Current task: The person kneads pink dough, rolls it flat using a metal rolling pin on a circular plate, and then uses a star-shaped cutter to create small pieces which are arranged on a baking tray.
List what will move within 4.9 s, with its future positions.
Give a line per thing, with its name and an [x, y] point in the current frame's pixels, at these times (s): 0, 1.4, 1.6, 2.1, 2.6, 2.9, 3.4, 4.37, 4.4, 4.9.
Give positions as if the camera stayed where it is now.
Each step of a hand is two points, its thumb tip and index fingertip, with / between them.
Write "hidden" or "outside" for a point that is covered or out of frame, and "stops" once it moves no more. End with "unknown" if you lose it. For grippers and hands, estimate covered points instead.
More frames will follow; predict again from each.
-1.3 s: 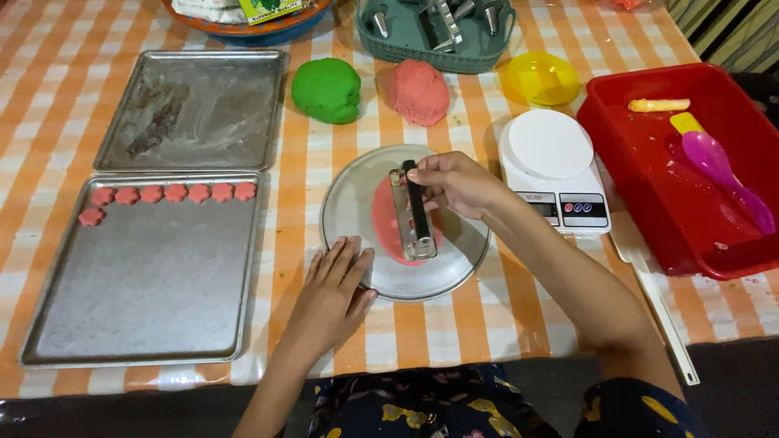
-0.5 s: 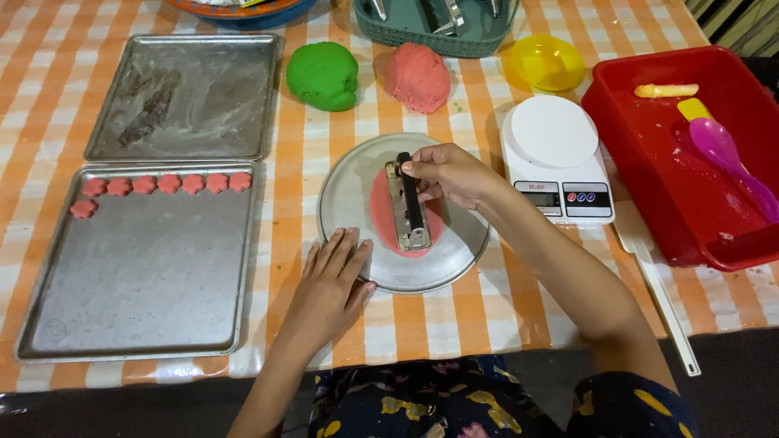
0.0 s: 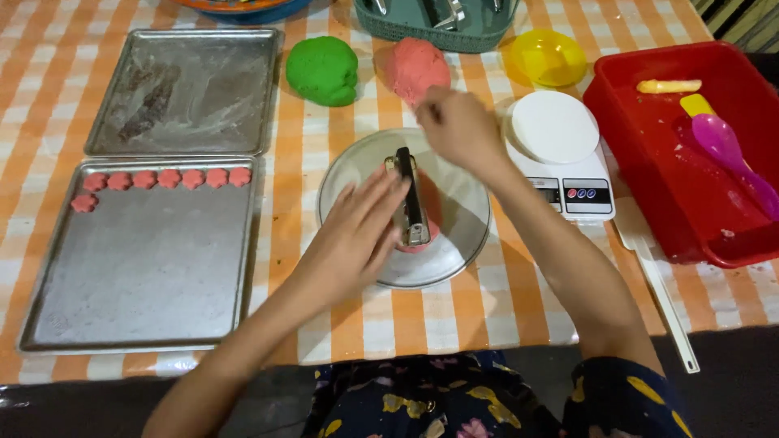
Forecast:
strip of pink dough: hidden hidden [433, 201] [433, 201] [431, 197] [440, 186] [430, 194] [438, 132] [438, 130] [442, 96]
left hand: [396, 230]/[406, 183] [436, 139]/[447, 130] [406, 146]/[442, 131] [413, 146]/[441, 132] [414, 153]/[447, 134] [417, 155]/[449, 126] [418, 153]/[448, 121] [418, 152]/[445, 112] [418, 151]/[444, 112] [419, 145]/[437, 110]
right hand: [426, 123]/[424, 122] [362, 166]/[355, 122] [450, 152]/[439, 123] [431, 240]/[422, 179] [439, 211]/[431, 185] [445, 196]/[436, 177] [433, 196]/[428, 181] [434, 177]/[432, 163] [438, 166]/[436, 154] [446, 87]/[437, 79]

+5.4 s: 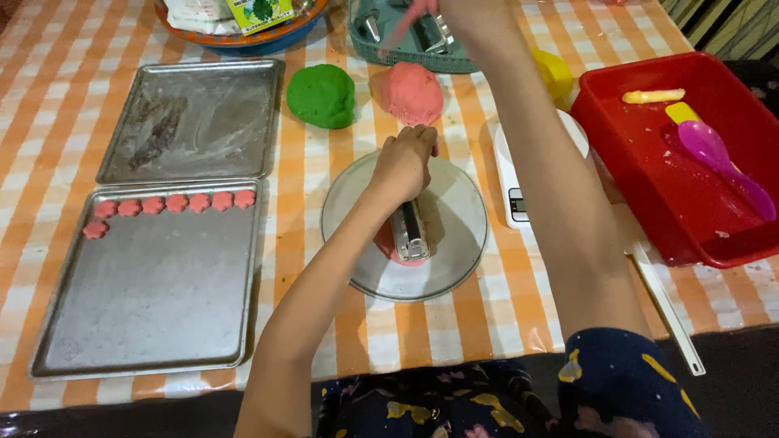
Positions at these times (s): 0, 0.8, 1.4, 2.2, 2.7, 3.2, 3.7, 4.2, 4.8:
flattened pink dough sheet: [386, 238] [386, 238] [378, 222] [376, 221] [400, 293] [465, 117] [421, 92] [421, 94] hidden
strip of pink dough: [426, 109] [413, 92] [413, 92] hidden hidden hidden hidden hidden hidden
left hand: [408, 169]/[430, 159] [423, 172]/[434, 166] [386, 154]/[400, 149] [358, 203]/[363, 204] [392, 312]/[400, 305] [488, 120]/[487, 70] [426, 89]/[442, 77] [457, 146]/[469, 129] [441, 156]/[466, 135]

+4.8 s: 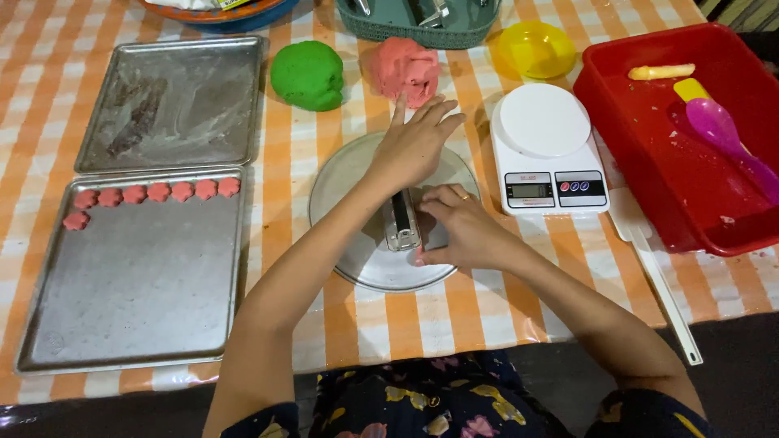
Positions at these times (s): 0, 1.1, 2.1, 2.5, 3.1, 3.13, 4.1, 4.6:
metal cookie cutter with black handle: [399, 208] [399, 207] [395, 202] [396, 204] [397, 204] [398, 204] [404, 157] [547, 84]
small pink dough scrap: [419, 255] [518, 71] hidden hidden hidden hidden hidden hidden
left hand: [434, 140]/[461, 118] [423, 152]/[450, 144] [393, 112]/[411, 92] [393, 262]/[359, 197] [401, 278]/[362, 201] [403, 278]/[362, 201] [403, 280]/[363, 200] [401, 260]/[359, 190]
right hand: [419, 263]/[421, 212] [514, 64]/[524, 42] [450, 129]/[431, 115] [391, 183]/[384, 153] [390, 192]/[376, 187] [390, 192]/[376, 188] [398, 141]/[385, 128] [554, 123]/[560, 59]

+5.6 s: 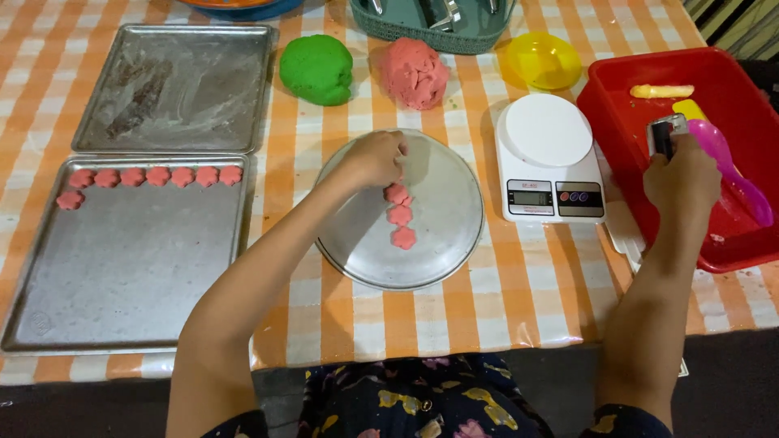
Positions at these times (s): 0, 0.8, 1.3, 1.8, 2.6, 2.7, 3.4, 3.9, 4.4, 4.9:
metal cookie cutter with black handle: [666, 137] [656, 146] [656, 146] [656, 146] [653, 145] stops
pink flower-shaped dough piece: [397, 170] [60, 200] [87, 204] [90, 206] [91, 205] [89, 210] [110, 204] stops
pink flower-shaped dough piece: [397, 195] [397, 195] [397, 195] [397, 195] [397, 195] [397, 195] [403, 202] [405, 205] [404, 204] [385, 171]
left hand: [394, 170]/[403, 156] [64, 195]/[48, 182] [89, 204]/[73, 195] [73, 207]/[78, 197] [96, 202]/[86, 199] [95, 209]/[98, 205] [386, 214]/[395, 214] [395, 209]/[405, 197] [389, 218]/[403, 196] [391, 177]/[397, 172]

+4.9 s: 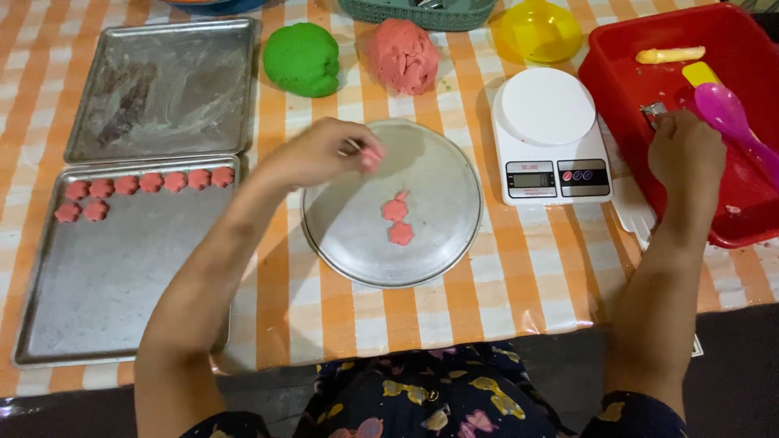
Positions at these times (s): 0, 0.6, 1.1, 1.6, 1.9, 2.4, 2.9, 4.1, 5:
pink flower-shaped dough piece: [370, 157] [115, 194] [126, 206] [122, 206] stops
pink flower-shaped dough piece: [394, 211] [394, 211] [394, 211] [394, 211] [394, 211] [394, 211] [397, 209] [396, 212] [384, 198]
left hand: [377, 162]/[384, 157] [122, 189]/[109, 194] [124, 205]/[118, 196] [115, 206]/[126, 196] [121, 208]/[130, 203] [369, 207]/[378, 204] [382, 200]/[401, 206] [387, 205]/[389, 213] [386, 202]/[403, 187]

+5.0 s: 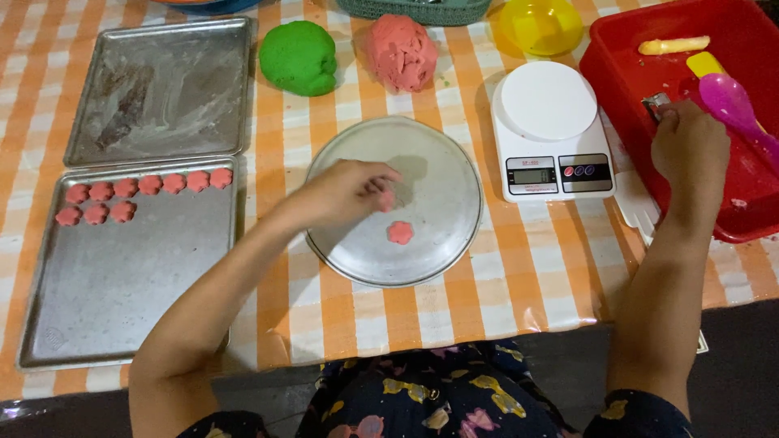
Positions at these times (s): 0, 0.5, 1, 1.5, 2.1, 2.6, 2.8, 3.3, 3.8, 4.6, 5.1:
pink flower-shaped dough piece: [383, 197] [141, 192] [148, 209] [147, 209] [146, 211] [145, 211] [145, 211] [145, 209] [145, 209] hidden hidden
pink flower-shaped dough piece: [399, 232] [399, 232] [399, 232] [399, 232] [399, 232] [399, 232] [399, 232] [403, 236] [402, 232] [188, 173] [172, 204]
left hand: [385, 201]/[402, 185] [150, 187]/[143, 195] [144, 208]/[142, 199] [145, 203]/[150, 198] [155, 212]/[152, 215] [147, 207]/[150, 213] [200, 206]/[181, 188] [401, 244]/[397, 235] [406, 243]/[401, 232] [187, 172]/[190, 163] [165, 203]/[166, 198]

